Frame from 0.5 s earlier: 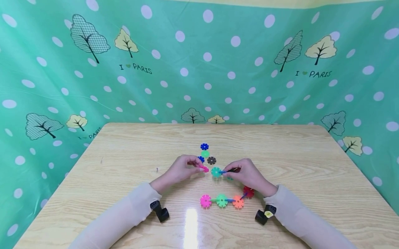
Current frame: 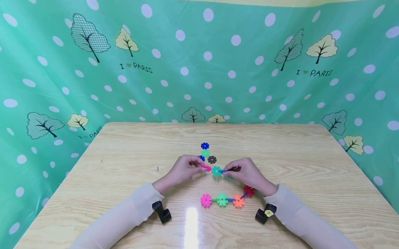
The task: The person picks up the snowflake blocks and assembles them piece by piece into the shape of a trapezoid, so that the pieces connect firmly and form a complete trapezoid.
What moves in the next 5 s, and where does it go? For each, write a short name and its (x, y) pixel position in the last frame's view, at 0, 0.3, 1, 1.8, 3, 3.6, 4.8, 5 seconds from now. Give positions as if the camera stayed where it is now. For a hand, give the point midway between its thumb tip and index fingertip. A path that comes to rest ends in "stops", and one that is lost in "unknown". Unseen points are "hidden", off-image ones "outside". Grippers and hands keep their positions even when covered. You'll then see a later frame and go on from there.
dark blue snowflake block: (201, 158) (201, 158) (201, 158) (201, 158) (201, 160) (200, 159) (201, 170) (203, 171)
left hand: (203, 170) (204, 171) (206, 171) (208, 174) (199, 160) (198, 160) (199, 168) (200, 168)

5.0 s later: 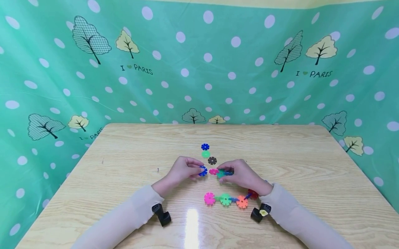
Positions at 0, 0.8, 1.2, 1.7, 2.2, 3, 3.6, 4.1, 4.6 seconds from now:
multicolored snowflake block chain: (239, 193) (239, 193) (239, 195) (240, 196) (236, 195) (230, 200) (231, 200) (231, 200) (234, 204)
pink snowflake block: (213, 172) (214, 171) (215, 172) (215, 174) (216, 173) (217, 174) (218, 174) (219, 173) (225, 175)
dark blue snowflake block: (203, 172) (206, 171) (208, 172) (208, 174) (210, 169) (211, 169) (212, 170) (214, 168) (220, 169)
left hand: (201, 169) (204, 169) (205, 169) (206, 171) (209, 165) (210, 165) (211, 165) (209, 162) (200, 148)
right hand: (215, 177) (215, 176) (214, 175) (213, 176) (215, 176) (215, 171) (218, 171) (216, 170) (221, 170)

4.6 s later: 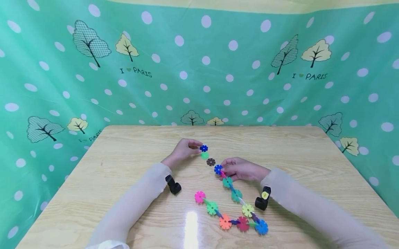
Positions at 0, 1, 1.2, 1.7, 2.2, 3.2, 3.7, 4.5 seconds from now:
multicolored snowflake block chain: (233, 204) (233, 203) (233, 203) (226, 201) (224, 202) (220, 205) (221, 208) (206, 213)
pink snowflake block: (223, 176) (226, 174) (227, 174) (225, 171) (224, 173) (222, 175) (224, 179) (222, 185)
dark blue snowflake block: (219, 169) (222, 168) (223, 169) (223, 166) (221, 168) (221, 169) (223, 173) (224, 180)
dark blue snowflake block: (204, 148) (199, 150) (195, 150) (200, 156) (211, 173) (216, 171) (217, 175) (218, 179)
left hand: (199, 149) (197, 151) (194, 153) (197, 160) (208, 176) (213, 176) (215, 179) (215, 183)
right hand: (219, 171) (221, 170) (222, 170) (222, 168) (220, 170) (220, 168) (222, 170) (225, 181)

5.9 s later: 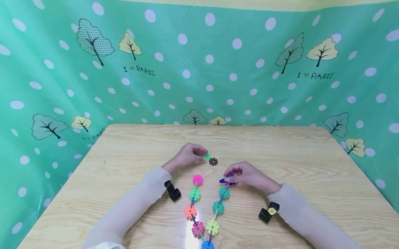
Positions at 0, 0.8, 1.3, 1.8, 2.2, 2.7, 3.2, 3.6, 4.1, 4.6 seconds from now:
multicolored snowflake block chain: (208, 210) (209, 209) (209, 208) (201, 204) (200, 205) (200, 206) (201, 206) (200, 205) (201, 204) (203, 206)
light green snowflake block: (207, 157) (205, 157) (199, 159) (202, 163) (208, 171) (211, 179) (214, 180) stops
left hand: (205, 157) (204, 158) (199, 161) (200, 161) (206, 169) (209, 178) (212, 178) (213, 176) stops

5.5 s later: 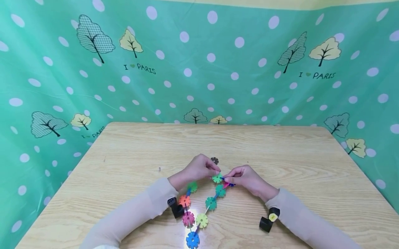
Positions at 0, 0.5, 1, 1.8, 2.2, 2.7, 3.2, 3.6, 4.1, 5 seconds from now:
dark blue snowflake block: (224, 178) (226, 178) (230, 175) (229, 176) (230, 175) stops
brown snowflake block: (214, 160) (214, 160) (214, 161) (214, 162) (211, 162) (209, 167) (211, 171) (212, 174) stops
left hand: (217, 174) (210, 162) (211, 159) (212, 161) (209, 162) (206, 167) unknown

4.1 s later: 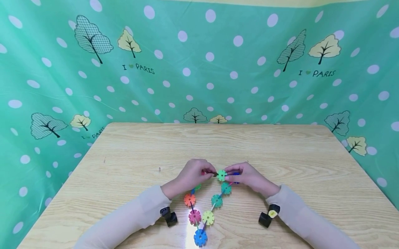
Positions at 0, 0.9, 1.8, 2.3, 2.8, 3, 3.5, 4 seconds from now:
multicolored snowflake block chain: (208, 202) (207, 202) (209, 201) (209, 201) (211, 202) (212, 203) stops
brown snowflake block: (213, 174) (214, 174) (216, 175) (216, 175) (217, 175) (218, 175) (220, 175) (221, 175)
left hand: (213, 176) (215, 177) (205, 168) (198, 168) (204, 169) (205, 170) (207, 173) (210, 173)

